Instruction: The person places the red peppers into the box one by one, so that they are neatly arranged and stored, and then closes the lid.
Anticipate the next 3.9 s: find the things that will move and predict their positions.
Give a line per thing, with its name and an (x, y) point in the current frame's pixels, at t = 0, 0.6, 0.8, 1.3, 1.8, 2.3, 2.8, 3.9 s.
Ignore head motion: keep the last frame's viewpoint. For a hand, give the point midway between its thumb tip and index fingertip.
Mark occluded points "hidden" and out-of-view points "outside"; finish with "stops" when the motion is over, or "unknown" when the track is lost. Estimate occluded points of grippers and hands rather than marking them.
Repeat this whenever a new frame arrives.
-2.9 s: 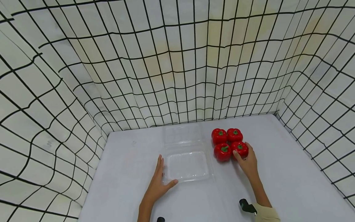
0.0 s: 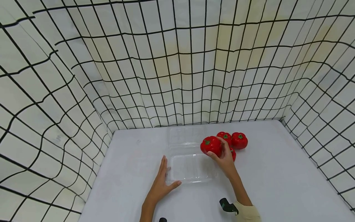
red bell pepper: (211, 146) (194, 152) (191, 153) (186, 156) (180, 157) stops
right hand: (206, 145) (186, 151) (183, 152) (178, 154) (173, 154) stops

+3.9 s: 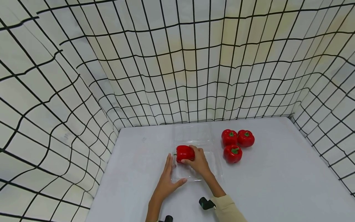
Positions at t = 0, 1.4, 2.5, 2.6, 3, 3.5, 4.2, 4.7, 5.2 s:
red bell pepper: (232, 154) (232, 154) (233, 153) (233, 153) (233, 153) (233, 153) (237, 152) (232, 149) (220, 147)
right hand: (179, 152) (187, 149) (227, 150) (228, 151) (226, 154) (227, 154) (228, 153) (224, 148) (213, 146)

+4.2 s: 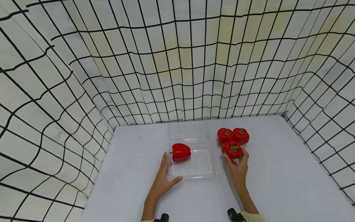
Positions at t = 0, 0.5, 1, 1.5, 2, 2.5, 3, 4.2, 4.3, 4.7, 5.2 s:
red bell pepper: (232, 150) (227, 147) (216, 145) (207, 146) (204, 149) (202, 152) stops
right hand: (224, 151) (220, 146) (209, 144) (200, 145) (196, 148) (194, 150) (193, 151) (195, 151) (196, 150) (209, 140) (236, 133)

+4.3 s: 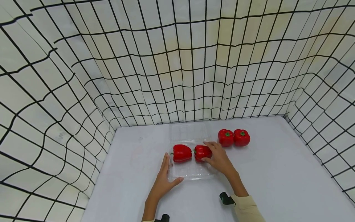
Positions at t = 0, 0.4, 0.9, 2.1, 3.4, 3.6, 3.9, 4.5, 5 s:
red bell pepper: (241, 138) (241, 138) (241, 138) (246, 140) (226, 143) (216, 146) (205, 152) (190, 162) (185, 165)
right hand: (196, 151) (209, 141) (237, 134) (240, 139) (219, 144) (211, 146) (202, 152) (184, 161) (177, 164)

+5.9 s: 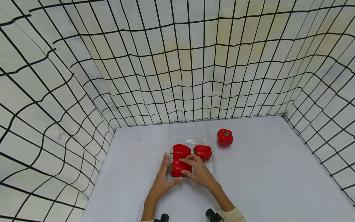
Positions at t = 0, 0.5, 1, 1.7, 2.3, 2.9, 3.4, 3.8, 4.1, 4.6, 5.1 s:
red bell pepper: (225, 138) (225, 138) (225, 138) (225, 138) (225, 138) (225, 138) (225, 137) (226, 138) (227, 137) (220, 144) (212, 153)
right hand: (175, 166) (174, 166) (174, 166) (176, 165) (209, 141) (219, 136) (218, 138) (220, 138) (222, 139) (214, 143) (207, 152)

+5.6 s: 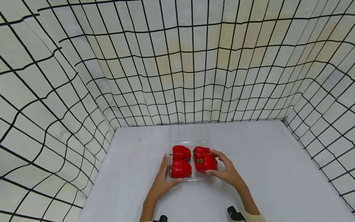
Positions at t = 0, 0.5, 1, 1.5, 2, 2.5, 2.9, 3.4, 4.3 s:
right hand: (201, 161) (198, 164) (195, 165) (195, 167) (195, 166) (194, 165) (201, 156) (211, 138) (203, 136)

